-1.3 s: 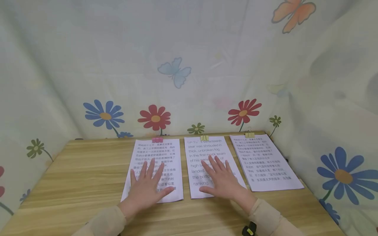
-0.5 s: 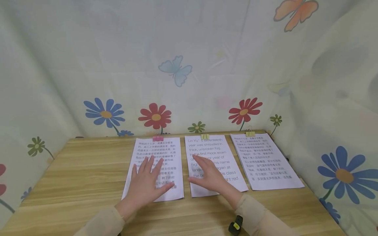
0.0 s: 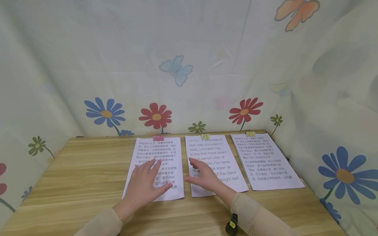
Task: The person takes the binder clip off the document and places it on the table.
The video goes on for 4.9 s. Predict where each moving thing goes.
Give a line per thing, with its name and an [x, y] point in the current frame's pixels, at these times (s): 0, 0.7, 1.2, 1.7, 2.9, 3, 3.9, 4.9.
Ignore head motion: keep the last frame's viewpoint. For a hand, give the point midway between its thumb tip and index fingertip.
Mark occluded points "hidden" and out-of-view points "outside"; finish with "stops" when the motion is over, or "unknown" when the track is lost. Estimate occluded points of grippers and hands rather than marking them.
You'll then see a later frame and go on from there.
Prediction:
pink binder clip: [158, 138] [158, 138] [158, 138] [158, 138] [158, 138] [158, 138] [155, 138] [146, 139]
left hand: [163, 171] [163, 173] [163, 173] [162, 172] [162, 170] [163, 168] [166, 158] [157, 148]
right hand: [183, 167] [180, 166] [180, 165] [178, 168] [176, 171] [176, 171] [175, 172] [175, 169]

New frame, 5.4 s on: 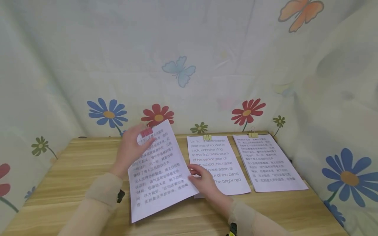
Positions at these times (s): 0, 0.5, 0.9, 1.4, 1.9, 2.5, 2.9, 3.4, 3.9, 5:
white document with Chinese text: [159, 170] [162, 165] [160, 166] [159, 162] [160, 161] [163, 160] [170, 160] [176, 161] [182, 153] [180, 155]
pink binder clip: [146, 132] [150, 125] [145, 123] [146, 121] [147, 119] [157, 116] [164, 114] [155, 94] [145, 117] hidden
left hand: [148, 131] [141, 116] [142, 115] [142, 110] [144, 109] [155, 105] [162, 103] [150, 83] [139, 107] [100, 152]
right hand: [184, 170] [187, 168] [187, 168] [188, 168] [187, 167] [188, 167] [195, 168] [200, 168] [206, 165] [203, 166]

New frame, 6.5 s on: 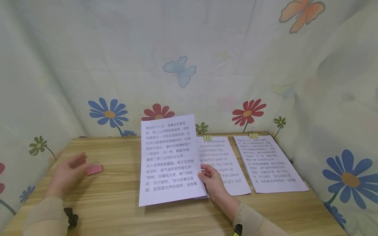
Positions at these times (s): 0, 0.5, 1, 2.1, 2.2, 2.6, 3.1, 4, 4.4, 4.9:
white document with Chinese text: [171, 159] [160, 165] [159, 167] [158, 170] stops
left hand: [88, 156] [91, 152] [101, 149] [133, 151] [135, 151] [141, 153] [149, 156] [161, 158] [166, 158] [168, 160]
right hand: [195, 169] [185, 170] [181, 171] [178, 171] [178, 171] [180, 171] [188, 173] [213, 160] [223, 155] [233, 155]

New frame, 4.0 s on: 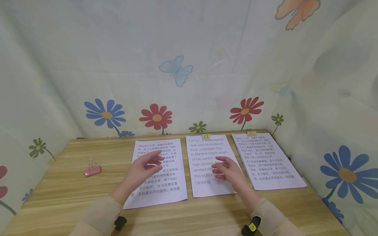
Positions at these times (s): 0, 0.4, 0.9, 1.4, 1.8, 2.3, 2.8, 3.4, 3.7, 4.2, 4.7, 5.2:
left hand: [160, 158] [165, 158] [166, 160] [170, 162] [174, 163] [178, 164] [181, 164] [186, 164] [187, 163] [189, 161] [192, 157] [195, 146]
right hand: [211, 159] [222, 154] [231, 153] [233, 156] [232, 158] [231, 159] stops

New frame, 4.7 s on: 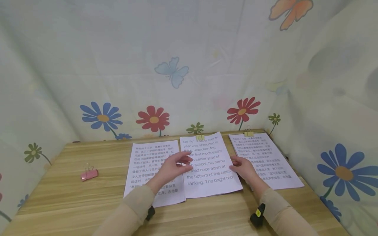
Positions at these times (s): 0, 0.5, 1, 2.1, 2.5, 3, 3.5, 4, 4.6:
white document with English text: [209, 165] [208, 164] [214, 157] [204, 163] [201, 164] [198, 167] [198, 166] [201, 163] [208, 155]
yellow binder clip: [200, 138] [199, 136] [203, 127] [192, 121] [189, 121] [185, 123] [184, 123] [184, 116] [179, 109]
left hand: [189, 158] [192, 147] [193, 138] [185, 109] [182, 110] [182, 115] [182, 114] [180, 108] [174, 102]

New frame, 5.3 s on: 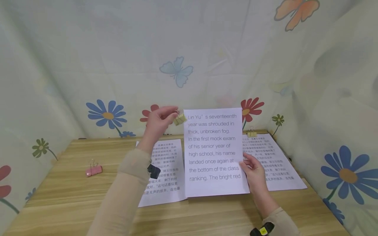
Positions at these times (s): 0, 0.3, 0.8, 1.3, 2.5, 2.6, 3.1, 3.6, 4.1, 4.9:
white document with English text: [214, 151] [216, 152] [216, 152] [217, 152] [218, 153] [218, 153] [216, 156] [214, 157] [215, 160] [214, 162]
yellow binder clip: [180, 119] [174, 124] [163, 138] [143, 148] [108, 171] [105, 173] [101, 180] stops
left hand: [174, 111] [170, 117] [158, 130] [139, 140] [104, 161] [104, 163] [100, 169] [99, 169] [95, 163] [103, 160]

